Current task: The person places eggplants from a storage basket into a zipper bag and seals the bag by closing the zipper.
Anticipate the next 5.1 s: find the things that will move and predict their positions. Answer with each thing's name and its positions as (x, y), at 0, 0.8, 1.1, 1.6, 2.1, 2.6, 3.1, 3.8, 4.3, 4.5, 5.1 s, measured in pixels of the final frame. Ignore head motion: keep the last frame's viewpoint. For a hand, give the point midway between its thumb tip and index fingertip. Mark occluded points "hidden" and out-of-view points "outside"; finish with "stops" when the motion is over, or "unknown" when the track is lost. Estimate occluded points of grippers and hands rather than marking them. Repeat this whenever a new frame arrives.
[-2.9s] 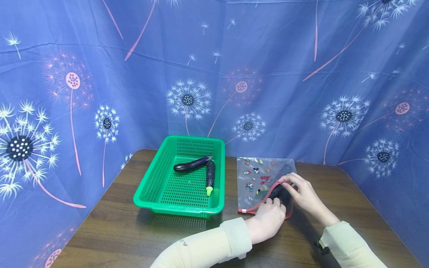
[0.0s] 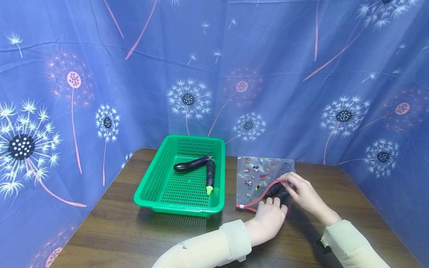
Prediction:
left hand: (286, 216) (279, 226) (274, 218) (264, 200) (246, 181) (231, 169) (217, 158) (206, 154) (201, 157) (199, 159) (196, 164)

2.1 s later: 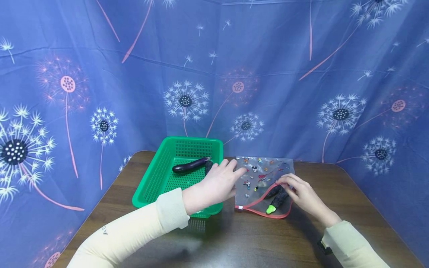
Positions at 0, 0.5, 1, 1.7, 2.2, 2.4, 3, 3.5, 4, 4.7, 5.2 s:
left hand: (244, 182) (229, 170) (215, 159) (204, 156) (199, 159) (197, 161) (194, 165) (194, 168) stops

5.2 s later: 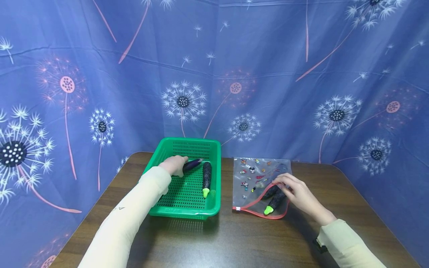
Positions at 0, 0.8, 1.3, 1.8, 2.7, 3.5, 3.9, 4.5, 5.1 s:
glossy purple eggplant: (185, 167) (184, 163) (186, 159) (192, 158) (212, 163) (229, 177) (237, 184) (248, 192) (258, 201)
left hand: (189, 168) (187, 166) (190, 161) (196, 160) (216, 166) (232, 180) (239, 187) (250, 198) (258, 209)

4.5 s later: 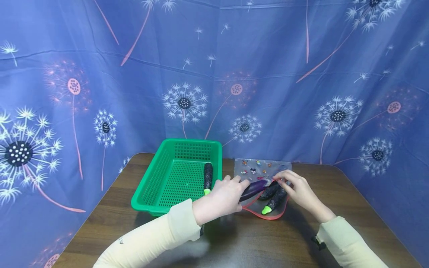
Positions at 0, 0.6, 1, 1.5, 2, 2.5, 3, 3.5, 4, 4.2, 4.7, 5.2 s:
glossy purple eggplant: (247, 192) (258, 201) (261, 207) (265, 210) (270, 212) (274, 211) (276, 209) (278, 206) (279, 203) (279, 204) (276, 207) (272, 211)
left hand: (250, 198) (257, 209) (261, 215) (265, 220) (269, 223) (273, 222) (275, 220) (277, 219) (279, 216) (278, 217) (273, 225) (269, 230)

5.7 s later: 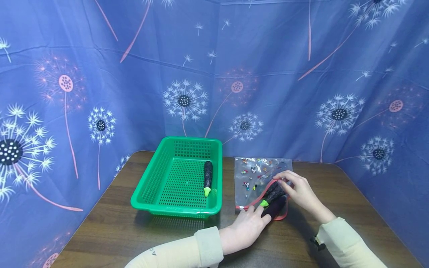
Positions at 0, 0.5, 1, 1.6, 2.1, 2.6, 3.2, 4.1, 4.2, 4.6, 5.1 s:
glossy purple eggplant: (272, 209) (273, 207) (277, 203) (279, 199) (279, 196) (279, 194) (280, 192) (280, 194) (279, 194) (278, 196) (276, 198)
left hand: (268, 224) (269, 221) (274, 220) (278, 217) (279, 214) (282, 210) (285, 206) (281, 210) (280, 212) (277, 218) (273, 216)

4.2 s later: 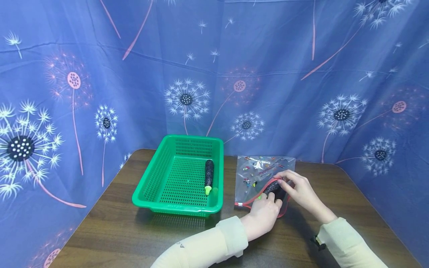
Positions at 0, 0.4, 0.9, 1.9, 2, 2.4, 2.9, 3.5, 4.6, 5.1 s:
left hand: (281, 212) (278, 218) (274, 216) (245, 176) (242, 172) (229, 162) (220, 158) (216, 160) (214, 166) (212, 167)

